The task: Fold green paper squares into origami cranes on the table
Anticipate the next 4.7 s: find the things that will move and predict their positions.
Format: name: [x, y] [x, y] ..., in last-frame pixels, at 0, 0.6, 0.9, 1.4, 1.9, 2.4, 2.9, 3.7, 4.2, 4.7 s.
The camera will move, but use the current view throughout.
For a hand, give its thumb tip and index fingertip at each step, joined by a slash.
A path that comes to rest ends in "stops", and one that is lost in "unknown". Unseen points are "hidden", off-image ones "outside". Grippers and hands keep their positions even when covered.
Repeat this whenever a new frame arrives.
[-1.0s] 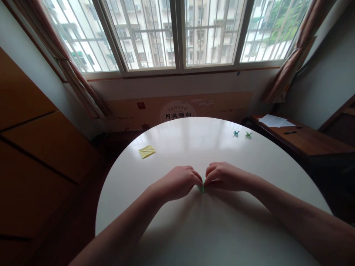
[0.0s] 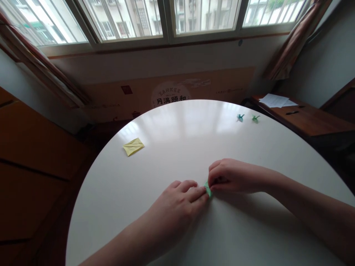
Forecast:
folded green origami paper: [208, 189] [209, 191] [209, 190] [209, 191] [207, 185] [208, 185] [208, 186] [208, 191] [210, 196] [206, 195]
left hand: [200, 207]/[212, 200] [199, 208]/[213, 201] [198, 208]/[215, 203] [198, 209]/[214, 202] [198, 209]/[213, 199] [200, 210]/[215, 197] [200, 213]/[214, 203] [200, 209]/[213, 206] stops
right hand: [213, 189]/[212, 193] [213, 189]/[212, 193] [213, 188]/[213, 193] [213, 188]/[213, 192] [209, 188]/[214, 188] [214, 190]/[222, 188] [214, 187]/[219, 184] [214, 188]/[219, 186] [209, 186]/[210, 189] [213, 198]/[212, 199]

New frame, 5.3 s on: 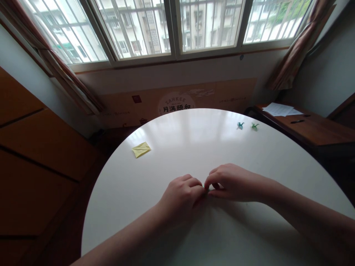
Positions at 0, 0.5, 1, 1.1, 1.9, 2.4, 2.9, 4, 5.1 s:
folded green origami paper: [206, 191] [206, 191] [204, 190] [204, 189] [205, 191] [207, 191] [205, 190] [208, 194] [201, 177]
left hand: [205, 195]/[206, 198] [202, 198]/[205, 202] [200, 208]/[206, 204] [200, 208]/[205, 203] [201, 206]/[207, 204] [200, 205]/[208, 205] [199, 203]/[206, 201] [192, 186]/[196, 188] [203, 174]/[202, 182]
right hand: [213, 193]/[208, 197] [212, 192]/[209, 196] [212, 190]/[208, 193] [212, 190]/[208, 193] [213, 189]/[207, 193] [217, 189]/[208, 193] [211, 190]/[205, 186] [212, 193]/[204, 194] [207, 177]/[203, 174]

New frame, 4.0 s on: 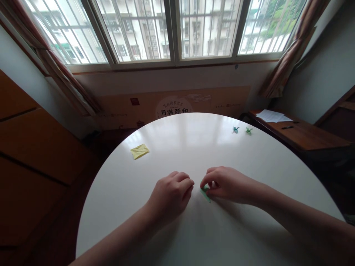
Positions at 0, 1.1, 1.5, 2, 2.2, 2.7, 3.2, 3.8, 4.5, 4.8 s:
folded green origami paper: [206, 194] [200, 177] [201, 164] [199, 166] [199, 166] [201, 164] [203, 162] [199, 165] stops
left hand: [190, 186]/[194, 188] [201, 174]/[200, 182] [200, 163]/[199, 169] [200, 167]/[197, 171] [200, 166]/[197, 172] [202, 170]/[200, 175] [200, 170]/[198, 173] [200, 166]/[198, 172] [195, 166]/[194, 162] [197, 167]/[198, 165]
right hand: [210, 192]/[202, 194] [205, 177]/[201, 174] [203, 169]/[200, 166] [197, 169]/[197, 171] [198, 168]/[197, 170] [199, 166]/[198, 169] [200, 164]/[200, 166] [199, 166]/[201, 172] stops

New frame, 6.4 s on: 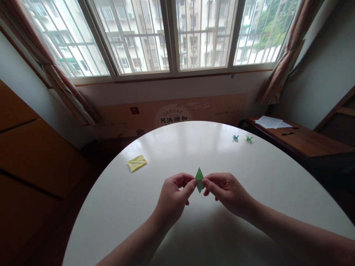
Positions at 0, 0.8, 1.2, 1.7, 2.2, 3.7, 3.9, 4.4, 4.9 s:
left hand: [199, 180]/[199, 185] [204, 187]/[203, 191] [201, 187]/[198, 193] [197, 183]/[198, 184] [201, 180]/[200, 190] [199, 186]/[195, 182] [199, 185]/[197, 182] [197, 182]/[193, 183] [193, 187]/[194, 186]
right hand: [200, 183]/[197, 189] [200, 188]/[202, 192] [198, 188]/[199, 190] [204, 184]/[204, 186] [207, 184]/[202, 186] [205, 185]/[199, 184] [202, 186]/[200, 175] [198, 188]/[197, 175] [198, 186]/[206, 183]

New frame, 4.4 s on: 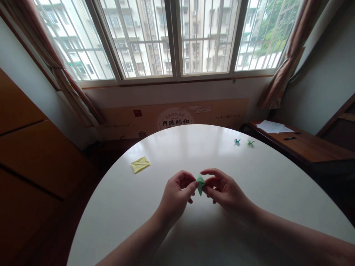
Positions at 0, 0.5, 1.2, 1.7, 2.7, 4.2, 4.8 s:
left hand: [200, 183]/[196, 184] [196, 188]/[197, 188] [198, 185]/[201, 184] [195, 186]/[200, 187] [202, 188]/[204, 187] [203, 190]/[204, 189] [205, 191]/[204, 190]
right hand: [201, 190]/[200, 176] [201, 187]/[208, 185] [200, 185]/[205, 182] [202, 185]/[204, 179] [204, 185]/[203, 184] [204, 187]/[207, 186] [204, 188]/[206, 187]

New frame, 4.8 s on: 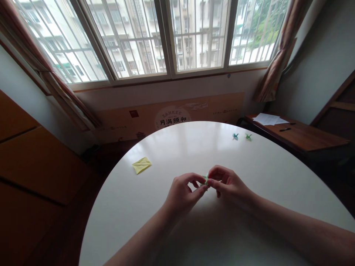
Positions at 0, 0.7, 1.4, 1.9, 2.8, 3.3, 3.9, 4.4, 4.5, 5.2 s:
left hand: [208, 186]/[207, 185] [207, 187]/[209, 189] [204, 186]/[205, 189] [201, 186]/[205, 183] [203, 185]/[207, 182] [200, 188]/[209, 185] [205, 180]/[203, 181] [203, 181]/[197, 184] [203, 181]/[198, 185] [200, 173]/[205, 182]
right hand: [207, 183]/[208, 182] [207, 186]/[208, 184] [207, 184]/[207, 183] [208, 175]/[210, 181] [207, 182]/[211, 181] [209, 184]/[211, 183] [207, 186]/[206, 182] [205, 186]/[205, 184] [205, 186]/[205, 184] [207, 182]/[206, 182]

